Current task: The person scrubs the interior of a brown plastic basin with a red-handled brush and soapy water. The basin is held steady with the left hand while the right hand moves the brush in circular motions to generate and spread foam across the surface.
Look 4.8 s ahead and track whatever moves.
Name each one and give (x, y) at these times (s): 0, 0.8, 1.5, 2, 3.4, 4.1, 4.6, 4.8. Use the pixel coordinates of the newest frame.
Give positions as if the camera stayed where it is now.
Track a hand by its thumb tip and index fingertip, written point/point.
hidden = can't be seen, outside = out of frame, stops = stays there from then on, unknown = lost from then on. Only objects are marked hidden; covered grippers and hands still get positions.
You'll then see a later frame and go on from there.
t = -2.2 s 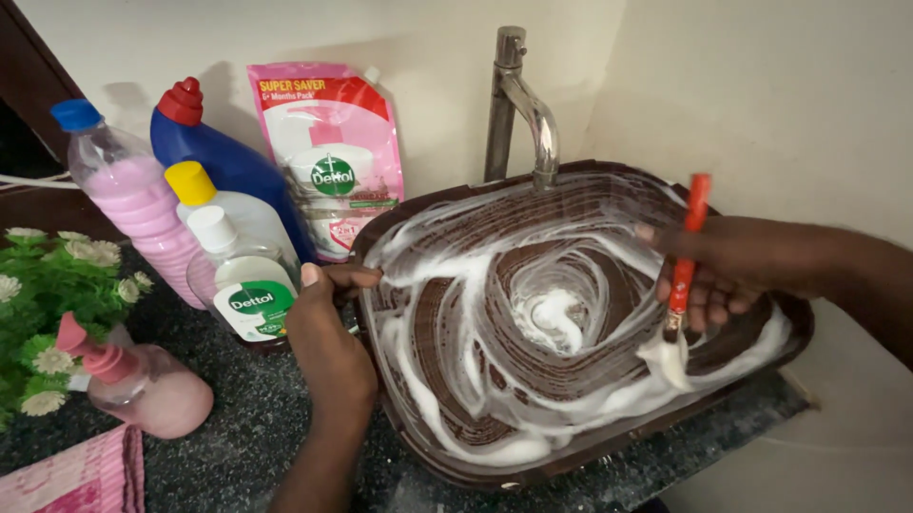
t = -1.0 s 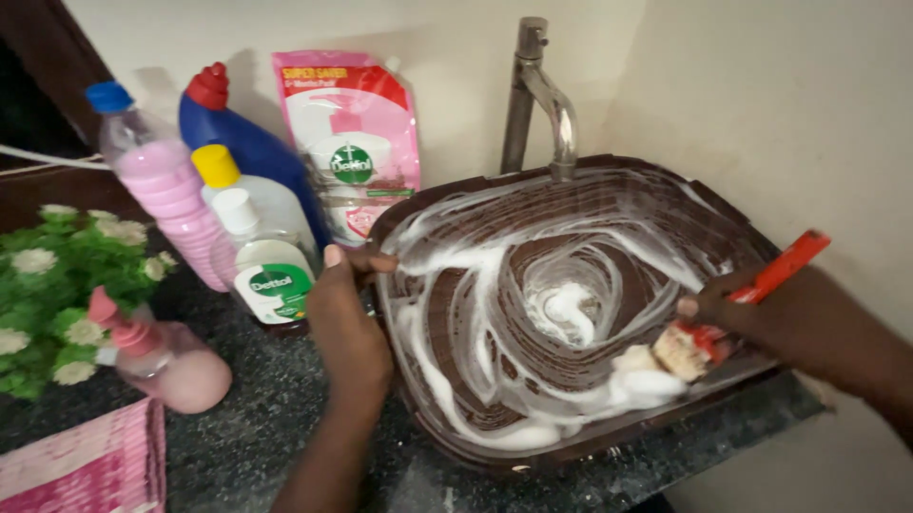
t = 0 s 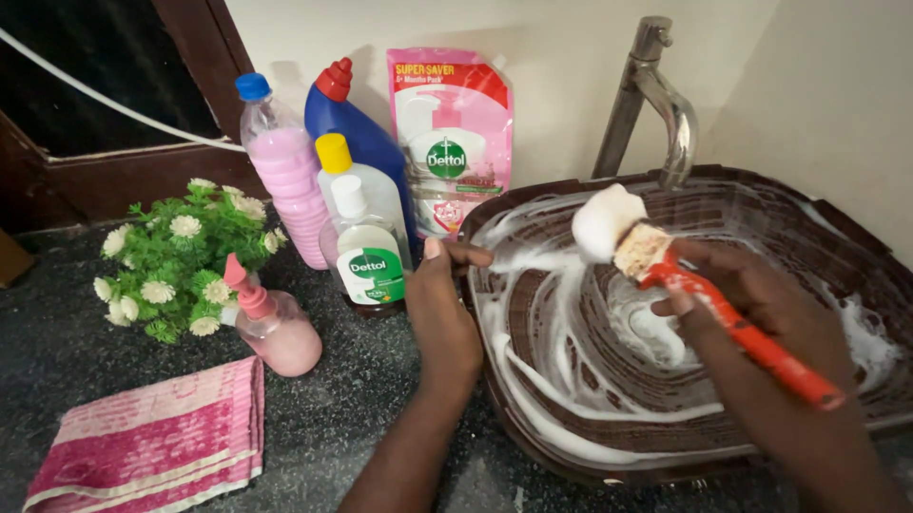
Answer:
red-handled brush: (702, 299) (608, 373) (854, 322) (842, 370) (553, 302) (609, 229) (736, 237) (769, 267)
right hand: (674, 303)/(671, 264) (605, 385)/(577, 344) (803, 339)/(793, 324) (806, 383)/(797, 379) (549, 324)/(534, 305) (613, 256)/(610, 250) (688, 244)/(691, 246) (696, 238)/(713, 228)

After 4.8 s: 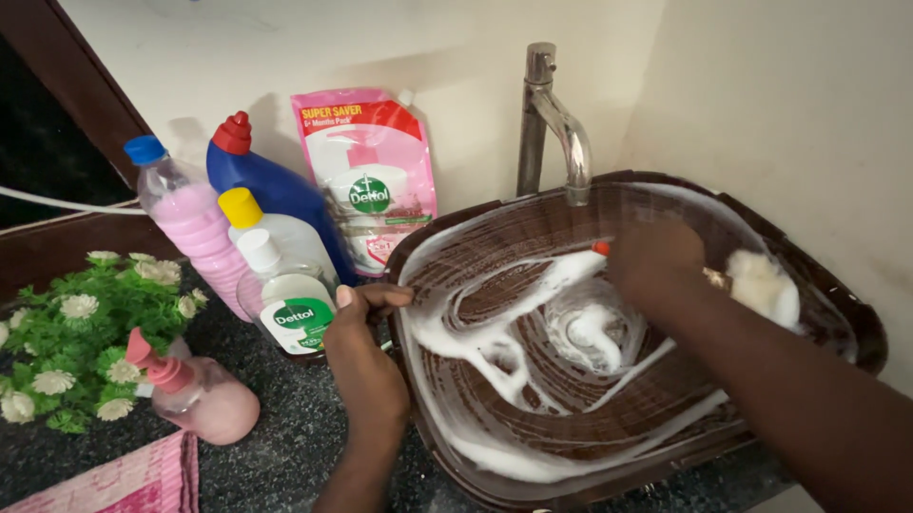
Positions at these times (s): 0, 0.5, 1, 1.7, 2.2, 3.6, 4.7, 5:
red-handled brush: (685, 271) (544, 259) (572, 334) (627, 336) (561, 273) (695, 238) (542, 315) (619, 380)
right hand: (617, 250)/(631, 238) (523, 257)/(546, 264) (567, 354)/(551, 360) (598, 329)/(621, 348) (564, 292)/(551, 285) (686, 244)/(682, 241) (522, 319)/(536, 329) (606, 414)/(596, 428)

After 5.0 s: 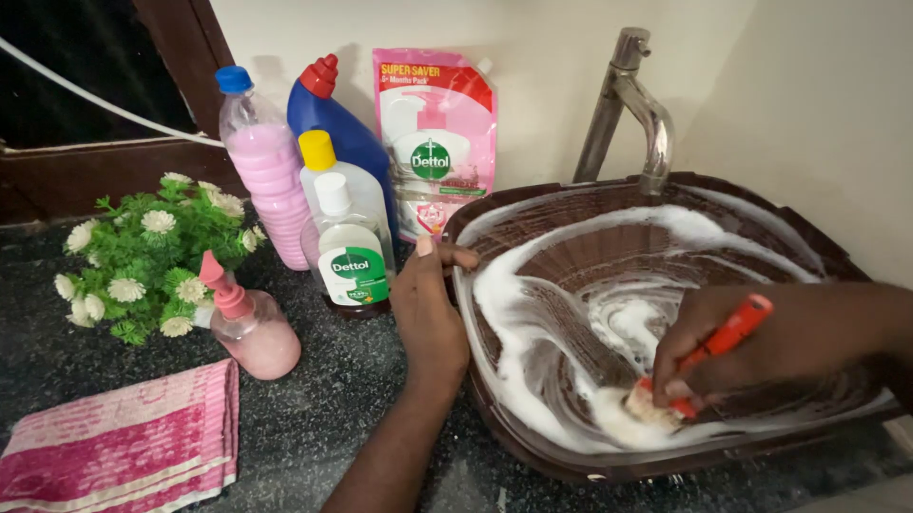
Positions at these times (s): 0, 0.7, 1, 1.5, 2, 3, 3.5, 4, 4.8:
red-handled brush: (690, 363) (571, 328) (543, 283) (571, 255) (698, 230) (784, 293) (867, 272) (815, 336) (728, 346)
left hand: (422, 244)/(468, 265) (423, 245)/(469, 265) (422, 246)/(470, 266) (423, 246)/(471, 265) (425, 244)/(473, 263) (426, 238)/(474, 261) (432, 237)/(478, 258) (448, 237)/(477, 260) (516, 256)/(521, 273)
right hand: (675, 394)/(657, 408) (573, 357)/(543, 352) (539, 308)/(519, 301) (576, 279)/(561, 261) (671, 243)/(679, 245) (741, 292)/(791, 318) (834, 287)/(900, 292) (789, 337)/(803, 367) (722, 358)/(720, 362)

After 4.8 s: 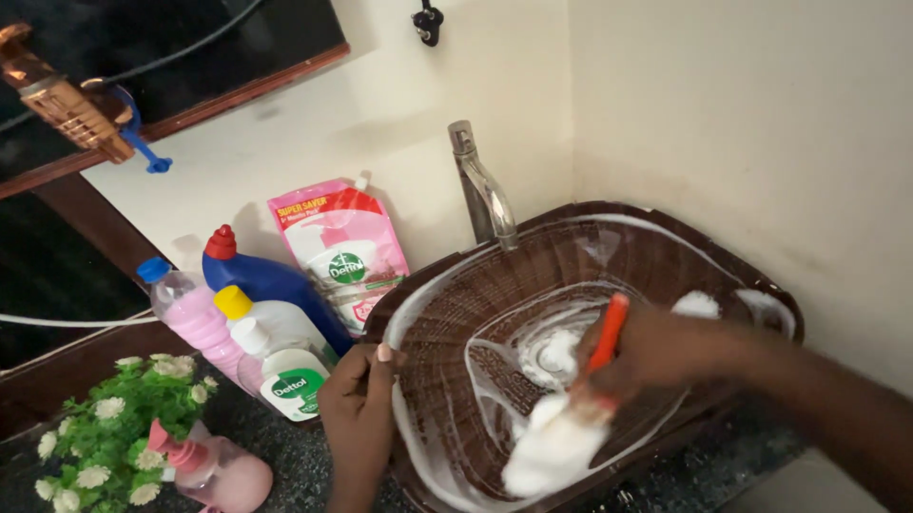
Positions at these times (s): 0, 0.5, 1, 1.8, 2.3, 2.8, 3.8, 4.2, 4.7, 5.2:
red-handled brush: (596, 370) (553, 403) (626, 310) (476, 355) (453, 344) (451, 369) (465, 377) (464, 381) (439, 391) (450, 358)
left hand: (383, 350)/(399, 361) (379, 353)/(392, 367) (376, 356)/(388, 370) (348, 356)/(389, 365) (324, 370)/(356, 372) (327, 367)/(363, 376) (320, 370)/(357, 373) (320, 371)/(357, 377) stops
right hand: (589, 384)/(599, 386) (552, 430)/(556, 431) (609, 314)/(633, 321) (458, 379)/(467, 383) (443, 365)/(443, 360) (447, 397)/(432, 400) (452, 409)/(455, 414) (443, 408)/(442, 407) (434, 408)/(421, 400) (451, 370)/(450, 360)

